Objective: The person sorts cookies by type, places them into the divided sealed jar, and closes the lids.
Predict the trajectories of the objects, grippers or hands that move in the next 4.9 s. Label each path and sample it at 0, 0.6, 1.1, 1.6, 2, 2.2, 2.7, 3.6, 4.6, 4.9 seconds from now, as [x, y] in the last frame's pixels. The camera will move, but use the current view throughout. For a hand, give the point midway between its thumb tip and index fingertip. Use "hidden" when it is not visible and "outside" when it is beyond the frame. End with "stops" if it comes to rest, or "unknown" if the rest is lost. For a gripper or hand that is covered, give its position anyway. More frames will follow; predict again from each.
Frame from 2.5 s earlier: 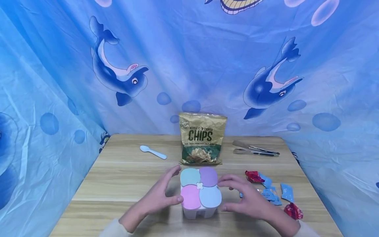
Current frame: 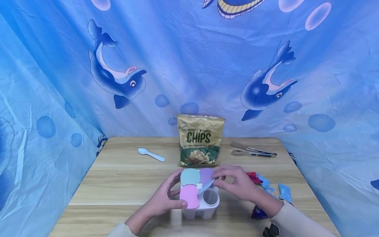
red wrapped cookie: [253, 178] [253, 178] [253, 178] [253, 178] [253, 178] [253, 178] [253, 178] [251, 179] [239, 174] [226, 184]
left hand: [181, 186] [181, 185] [194, 191] stops
right hand: [210, 183] [208, 178] [208, 178] [208, 178] [226, 172] [242, 170] [263, 176] [249, 180] [238, 171] [227, 181]

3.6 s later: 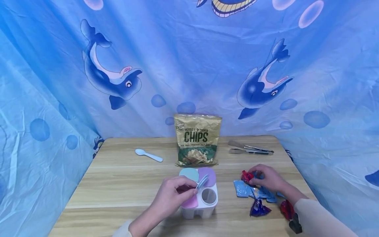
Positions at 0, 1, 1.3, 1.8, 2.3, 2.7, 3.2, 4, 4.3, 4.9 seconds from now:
red wrapped cookie: [249, 177] [236, 172] [224, 183] [213, 194] [209, 195] [207, 196] [207, 196] [208, 199] stops
right hand: [247, 178] [235, 170] [224, 180] [211, 191] [207, 198] [207, 200] [205, 202] [227, 190] [242, 193] [254, 206]

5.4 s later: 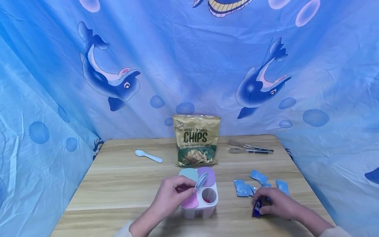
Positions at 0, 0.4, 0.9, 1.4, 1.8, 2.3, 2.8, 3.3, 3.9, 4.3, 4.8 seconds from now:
purple wrapped cookie: [258, 207] [258, 206] [247, 196] [229, 190] [217, 189] [209, 195] [207, 195] [207, 196] [209, 199] stops
right hand: [254, 208] [253, 208] [246, 197] [228, 187] [214, 189] [208, 198] [205, 198] [206, 201] [208, 199] [235, 187] [272, 193]

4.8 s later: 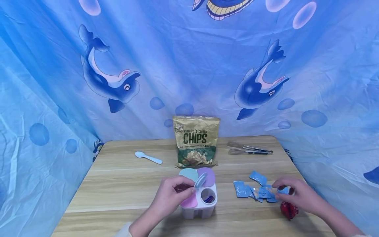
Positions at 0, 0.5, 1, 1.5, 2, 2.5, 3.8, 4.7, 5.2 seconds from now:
red wrapped cookie: [289, 210] [289, 210] [289, 210] [290, 209] [281, 196] [247, 187] [208, 196] stops
right hand: [272, 193] [283, 198] [283, 203] [285, 206] [277, 193] [246, 182] [204, 189] [208, 201] [205, 203]

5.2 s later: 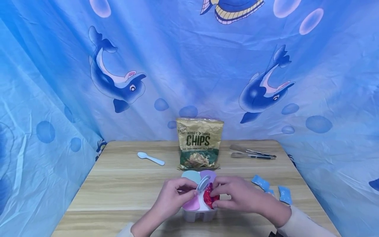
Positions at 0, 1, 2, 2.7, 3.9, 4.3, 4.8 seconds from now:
left hand: [195, 193] [195, 194] [182, 179] [181, 187] [181, 190] [181, 190] [174, 179]
right hand: [208, 206] [211, 190] [210, 189] [217, 204] [212, 190] [212, 190] [221, 195]

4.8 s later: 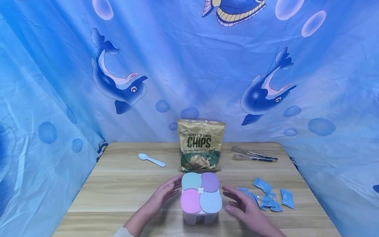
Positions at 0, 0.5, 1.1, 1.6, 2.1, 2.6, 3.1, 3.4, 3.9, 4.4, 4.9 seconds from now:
left hand: [175, 180] [177, 180] [171, 183] [168, 193] [170, 203] [170, 203] [174, 198] [178, 191] [181, 185] stops
right hand: [222, 198] [220, 223] [218, 213] [219, 189] [217, 177] [216, 177] [216, 183] [214, 192] [213, 197] stops

